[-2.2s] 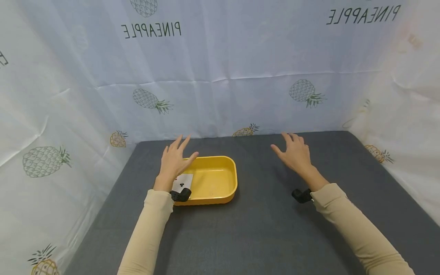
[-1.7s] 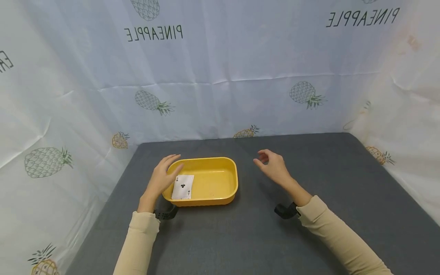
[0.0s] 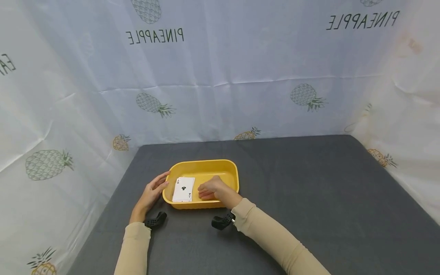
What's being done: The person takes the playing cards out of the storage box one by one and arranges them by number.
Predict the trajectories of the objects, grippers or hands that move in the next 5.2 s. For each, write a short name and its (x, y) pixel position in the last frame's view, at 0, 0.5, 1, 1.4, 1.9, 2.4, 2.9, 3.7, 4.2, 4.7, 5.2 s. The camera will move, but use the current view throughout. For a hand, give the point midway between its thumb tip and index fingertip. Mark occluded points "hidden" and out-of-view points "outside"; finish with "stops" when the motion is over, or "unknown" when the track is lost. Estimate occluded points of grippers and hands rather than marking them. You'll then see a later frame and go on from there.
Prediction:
ace of clubs playing card: (184, 189) (184, 189) (183, 187) (184, 186) (188, 183) (200, 174) (222, 160) (253, 152) (256, 153) stops
right hand: (198, 191) (192, 190) (187, 191) (190, 191) (195, 187) (211, 178) (232, 164) (262, 156) (265, 157) stops

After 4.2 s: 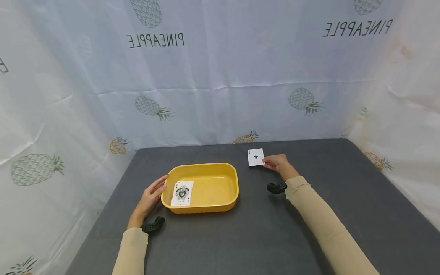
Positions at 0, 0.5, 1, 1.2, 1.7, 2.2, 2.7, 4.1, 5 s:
right hand: (265, 160) (266, 160) (266, 162) (268, 162) (253, 162) (230, 171) (207, 185) (187, 195) (189, 193)

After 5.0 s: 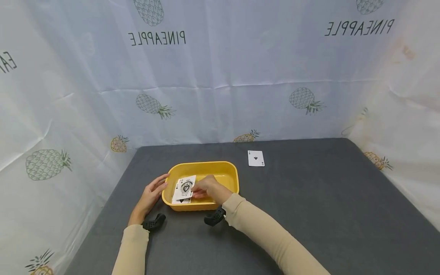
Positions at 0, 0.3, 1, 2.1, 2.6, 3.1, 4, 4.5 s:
ace of spades playing card: (185, 187) (186, 187) (197, 176) (239, 154) (257, 152) (272, 152) (277, 158) (278, 158)
right hand: (190, 191) (191, 191) (204, 181) (249, 158) (266, 156) (281, 155) (289, 159) (291, 160)

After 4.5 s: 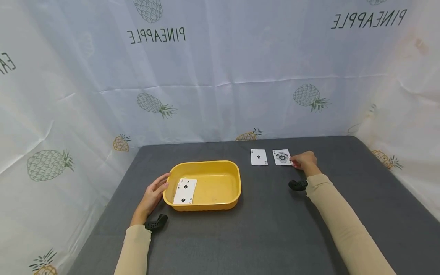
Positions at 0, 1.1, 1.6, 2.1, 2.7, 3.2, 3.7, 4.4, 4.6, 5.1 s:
two of spades playing card: (185, 192) (185, 192) (185, 192) (185, 192) (185, 192) (185, 192) (183, 191) (185, 191) (187, 190) (191, 185)
right hand: (295, 159) (255, 167) (232, 176) (207, 187) (194, 193) (190, 196) (188, 197) (189, 197) (191, 195) (197, 190)

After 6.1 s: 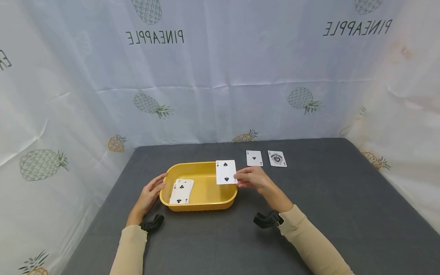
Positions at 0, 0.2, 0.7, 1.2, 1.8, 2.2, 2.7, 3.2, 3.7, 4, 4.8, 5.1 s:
two of spades playing card: (226, 172) (235, 172) (252, 172) (259, 179) (257, 181) stops
right hand: (235, 178) (243, 178) (261, 178) (266, 185) (265, 187) (266, 188) (264, 187) (238, 182) (205, 187) (195, 190) (187, 193) (187, 189)

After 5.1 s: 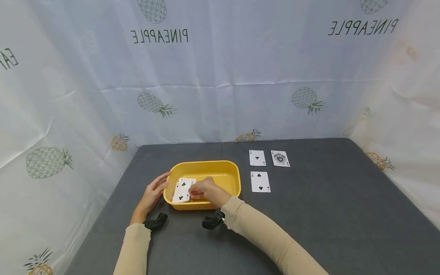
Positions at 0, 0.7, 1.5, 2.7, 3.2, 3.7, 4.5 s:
two of clubs playing card: (183, 190) (185, 187) (192, 183) (238, 173) (266, 172) (284, 179) (285, 180)
right hand: (191, 189) (190, 190) (198, 187) (248, 176) (274, 175) (294, 181) (295, 184)

